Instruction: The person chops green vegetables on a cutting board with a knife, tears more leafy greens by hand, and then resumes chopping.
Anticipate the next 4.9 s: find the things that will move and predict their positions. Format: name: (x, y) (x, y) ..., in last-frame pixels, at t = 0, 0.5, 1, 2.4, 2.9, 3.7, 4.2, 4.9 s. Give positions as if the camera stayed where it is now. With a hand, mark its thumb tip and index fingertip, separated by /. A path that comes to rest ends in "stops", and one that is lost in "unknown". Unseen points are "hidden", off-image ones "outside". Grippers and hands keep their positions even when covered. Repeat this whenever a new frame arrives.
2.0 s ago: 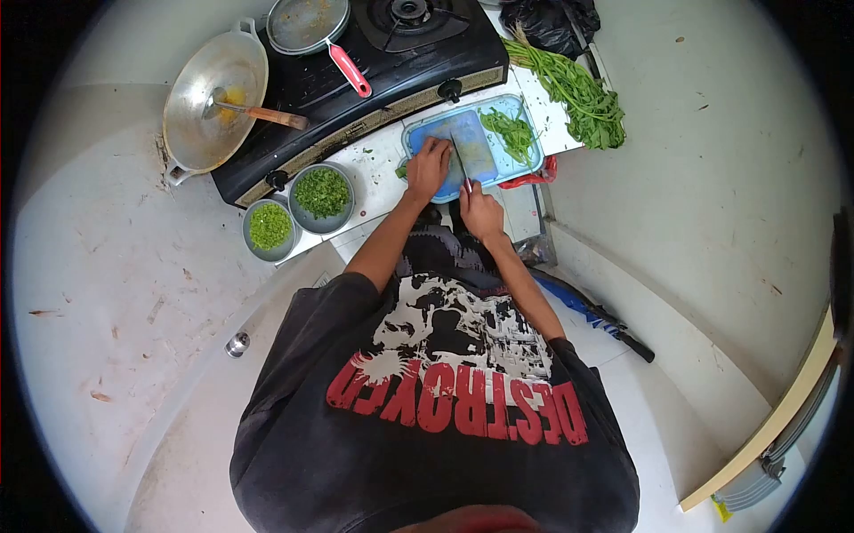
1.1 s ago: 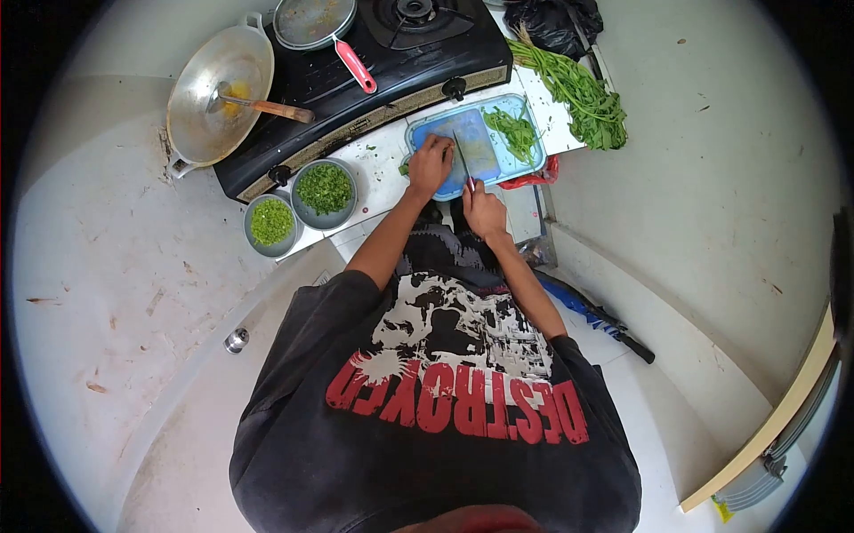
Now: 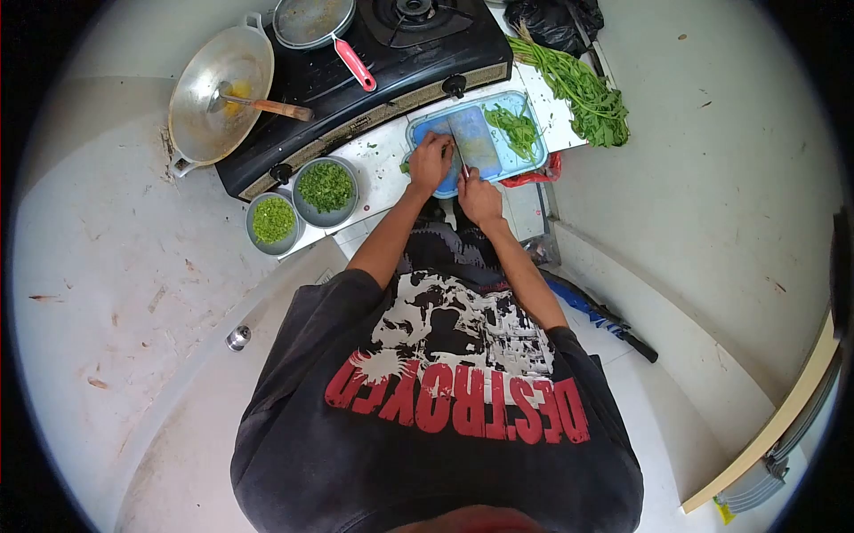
red-handled kitchen knife: (459, 152) (464, 161) (464, 166) (458, 156) (468, 170) (460, 159) stops
right hand: (460, 179)/(474, 179) (465, 187)/(478, 187) (466, 192)/(479, 193) (458, 181)/(471, 182) (467, 196)/(479, 197) (459, 184)/(473, 187) stops

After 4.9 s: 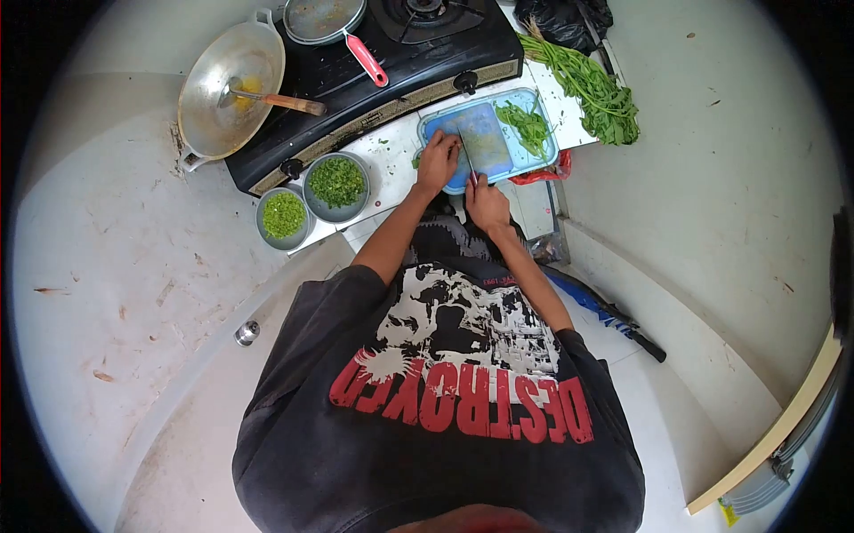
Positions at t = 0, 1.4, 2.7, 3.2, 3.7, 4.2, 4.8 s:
small bunch of leafy green stalks: (420, 160) (421, 159) (443, 151) stops

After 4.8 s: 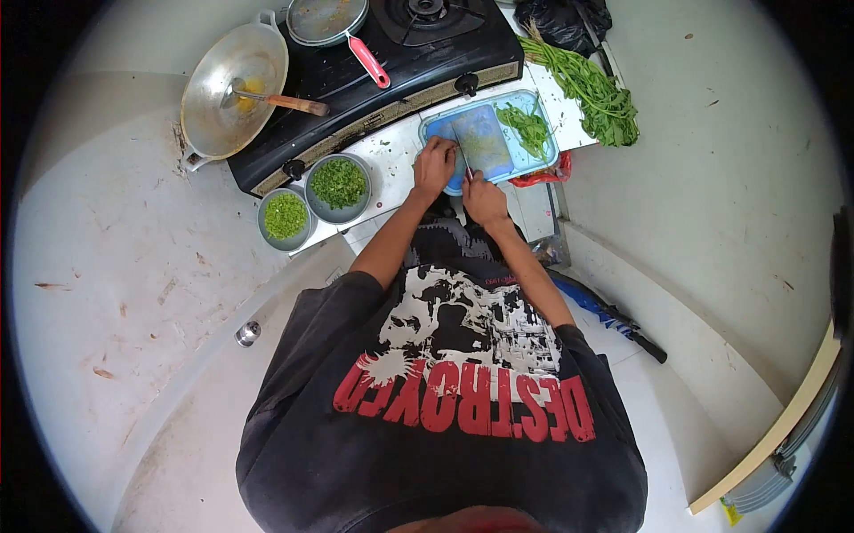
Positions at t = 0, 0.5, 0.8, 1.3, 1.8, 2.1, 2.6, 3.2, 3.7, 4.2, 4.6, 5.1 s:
red-handled kitchen knife: (464, 156) (467, 161) (464, 159) (467, 164) (470, 168) (468, 164) (464, 167) (460, 156) (471, 172) (460, 158) (472, 170) (461, 162)

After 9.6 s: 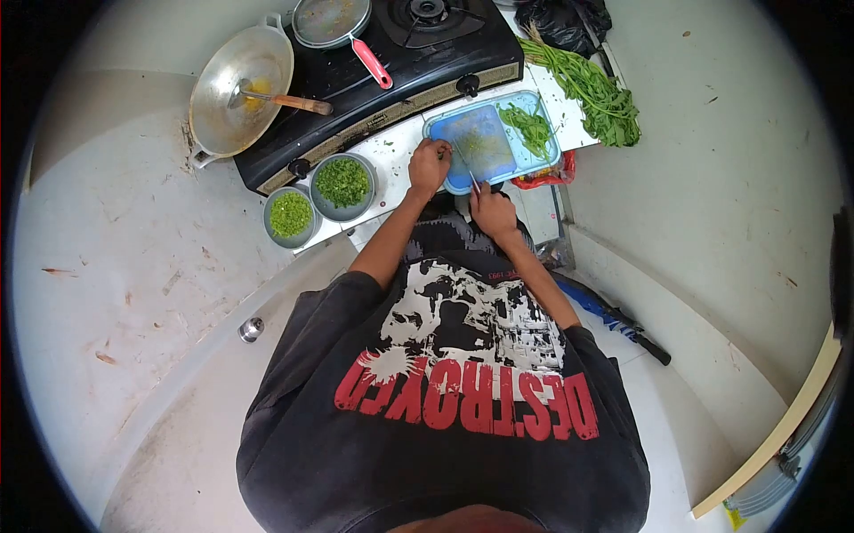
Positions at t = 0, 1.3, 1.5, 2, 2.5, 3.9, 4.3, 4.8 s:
small bunch of leafy green stalks: (440, 153) (439, 156) (438, 155) (440, 156) (439, 157) (438, 154) (438, 154) (423, 155)
right hand: (473, 194)/(487, 193) (463, 188)/(476, 189) (462, 185)/(475, 185) (475, 197)/(488, 197) (459, 183)/(472, 183) (460, 183)/(473, 183) (470, 189)/(483, 187) (491, 183)/(501, 178)

